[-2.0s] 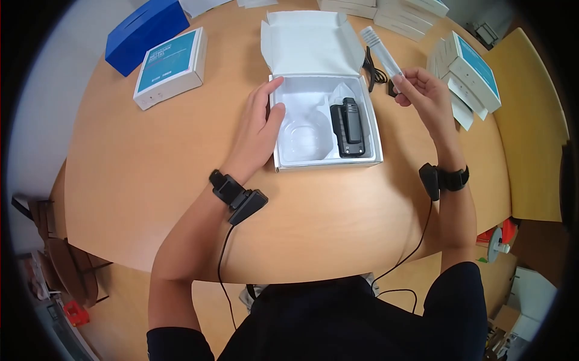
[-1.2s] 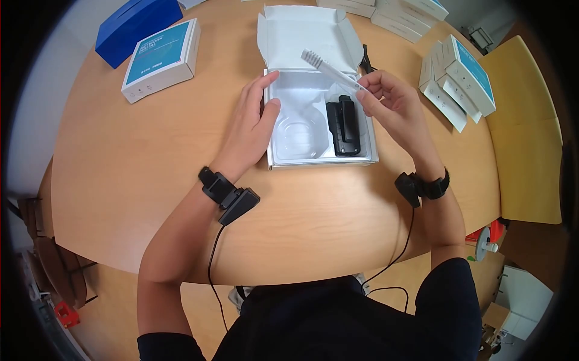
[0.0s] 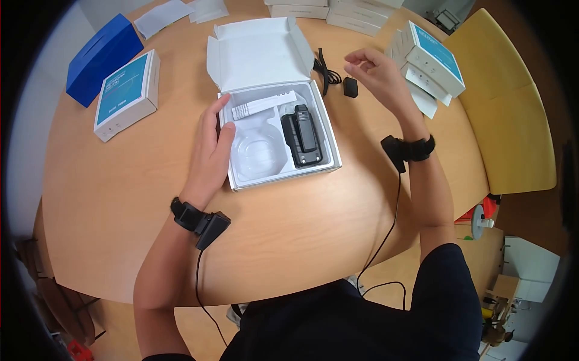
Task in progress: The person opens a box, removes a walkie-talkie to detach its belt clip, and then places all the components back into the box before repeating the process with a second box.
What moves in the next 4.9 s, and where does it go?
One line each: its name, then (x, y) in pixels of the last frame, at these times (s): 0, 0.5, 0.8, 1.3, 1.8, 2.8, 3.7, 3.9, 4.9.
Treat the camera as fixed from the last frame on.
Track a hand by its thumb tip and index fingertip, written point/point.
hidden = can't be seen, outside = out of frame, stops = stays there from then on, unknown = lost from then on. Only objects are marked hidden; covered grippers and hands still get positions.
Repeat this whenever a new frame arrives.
black power adapter: (350, 88) (351, 86) (349, 66) (260, 151) (253, 158) stops
black wrist strap: (322, 69) (322, 69) (322, 69) (322, 69) (322, 69) (329, 69) (268, 84) (251, 108) (260, 115)
right hand: (346, 68)/(348, 61) (352, 97)/(352, 78) (351, 73)/(348, 65) (272, 160)/(271, 140) (262, 169)/(263, 149) (327, 77)/(334, 69) (302, 78)/(299, 72) (287, 88)/(280, 86) (333, 83)/(331, 74)

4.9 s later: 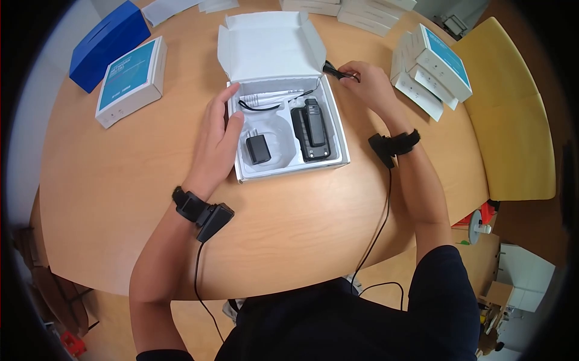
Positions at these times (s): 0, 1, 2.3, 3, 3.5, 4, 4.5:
white and teal cardboard box: (285, 116) (285, 116) (299, 112) (304, 109) (309, 123) (305, 135) (320, 151)
coiled black cable: (339, 73) (273, 101) (274, 101) (274, 101) (274, 101) (274, 101) hidden
left hand: (238, 114)/(237, 88) (241, 114)/(240, 89) (235, 100)/(219, 82) (233, 57)/(239, 51) (240, 100)/(233, 70) (229, 107)/(232, 89) (250, 121)/(232, 100)
right hand: (343, 79)/(341, 71) (304, 91)/(295, 87) (344, 59)/(322, 64) (337, 61)/(318, 56) (337, 93)/(327, 66) (337, 93)/(326, 74) (347, 107)/(325, 90)

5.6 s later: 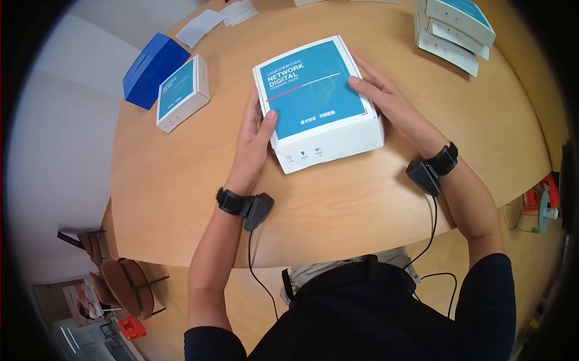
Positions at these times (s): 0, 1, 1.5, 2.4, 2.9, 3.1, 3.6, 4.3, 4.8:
white and teal cardboard box: (317, 104) (299, 70) (278, 75) (274, 71) (278, 78) (278, 80) (274, 79) (280, 75) (273, 59)
left hand: (274, 111)/(261, 88) (276, 98)/(253, 71) (248, 83)/(232, 60) (248, 71)/(231, 52) (249, 68)/(233, 54) (244, 71)/(231, 55) (194, 66)/(227, 42) (223, 75)/(228, 44) (197, 89)/(248, 87)
right hand: (351, 77)/(348, 59) (377, 37)/(352, 36) (314, 59)/(311, 26) outside/(309, 7) (321, 22)/(306, 16) (321, 31)/(311, 25) (326, 29)/(311, 19) (328, 17)/(313, 30) (314, 23)/(307, 21)

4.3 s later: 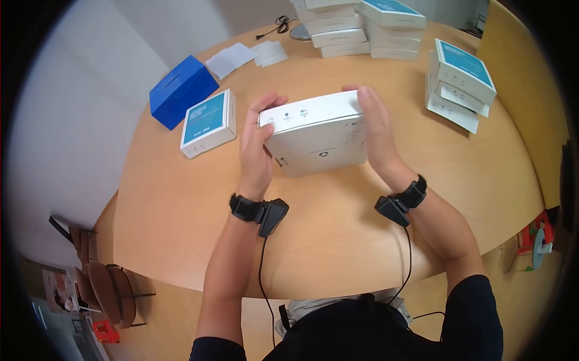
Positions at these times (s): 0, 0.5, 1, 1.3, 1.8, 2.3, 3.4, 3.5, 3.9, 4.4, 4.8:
white and teal cardboard box: (317, 133) (315, 121) (315, 111) (326, 108) (384, 81) (388, 77) (390, 81) stops
white and teal cardboard box: (208, 123) (208, 123) (208, 123) (208, 123) (208, 123) (208, 123) (212, 120) (211, 120) (237, 118) (318, 131) (333, 135)
left hand: (271, 124)/(275, 94) (243, 130)/(282, 134) (269, 134)/(287, 129) (295, 132)/(290, 115) (284, 143)/(278, 133) (282, 150)/(277, 139) (213, 145)/(193, 124) (213, 145)/(195, 124) (236, 145)/(221, 122) (314, 169)/(305, 134) (308, 177)/(300, 136)
right hand: (364, 89)/(348, 95) (356, 97)/(347, 91) (363, 117)/(368, 82) (364, 110)/(357, 107) (407, 86)/(403, 90) (410, 79)/(409, 89) (389, 104)/(378, 118) (389, 105)/(378, 119) (386, 105)/(376, 120) (380, 110)/(369, 121) (377, 113)/(367, 118)

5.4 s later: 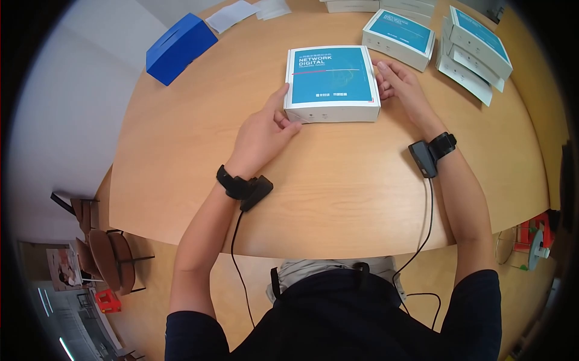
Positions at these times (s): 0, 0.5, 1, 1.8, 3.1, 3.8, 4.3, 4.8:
left hand: (299, 126)/(285, 89) (291, 119)/(283, 105) (292, 113)/(292, 117) (286, 110)/(290, 122) (308, 135)/(304, 98) (291, 97)/(297, 82) (259, 18)/outside (275, 55)/(261, 29)
right hand: (381, 63)/(369, 67) (380, 63)/(369, 66) (380, 64)/(369, 66) (379, 64)/(369, 67) (378, 65)/(368, 70) (377, 68)/(368, 68) (364, 81)/(365, 66) (365, 82)/(363, 68)

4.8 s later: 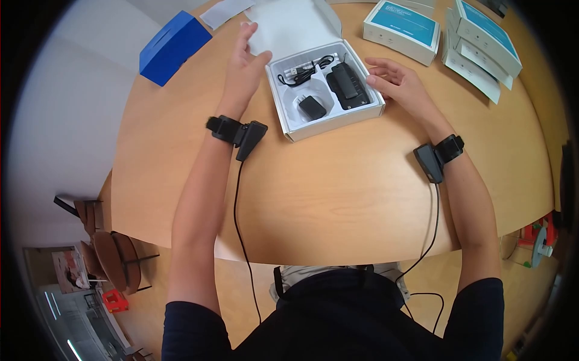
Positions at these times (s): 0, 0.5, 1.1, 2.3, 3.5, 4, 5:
black power adapter: (312, 107) (312, 107) (312, 107) (402, 73) hidden hidden (373, 78)
black walkie-talkie: (347, 86) (347, 86) (347, 86) (347, 86) (347, 86) (348, 98) (350, 70)
left hand: (270, 51)/(254, 24) (287, 89)/(276, 60) (282, 86)/(281, 63) stops
right hand: (367, 79)/(366, 63) (367, 78)/(368, 58) (331, 91)/(328, 78) (398, 75)/(401, 66) (329, 65)/(327, 61) (342, 93)/(340, 75) (341, 64)/(339, 47)

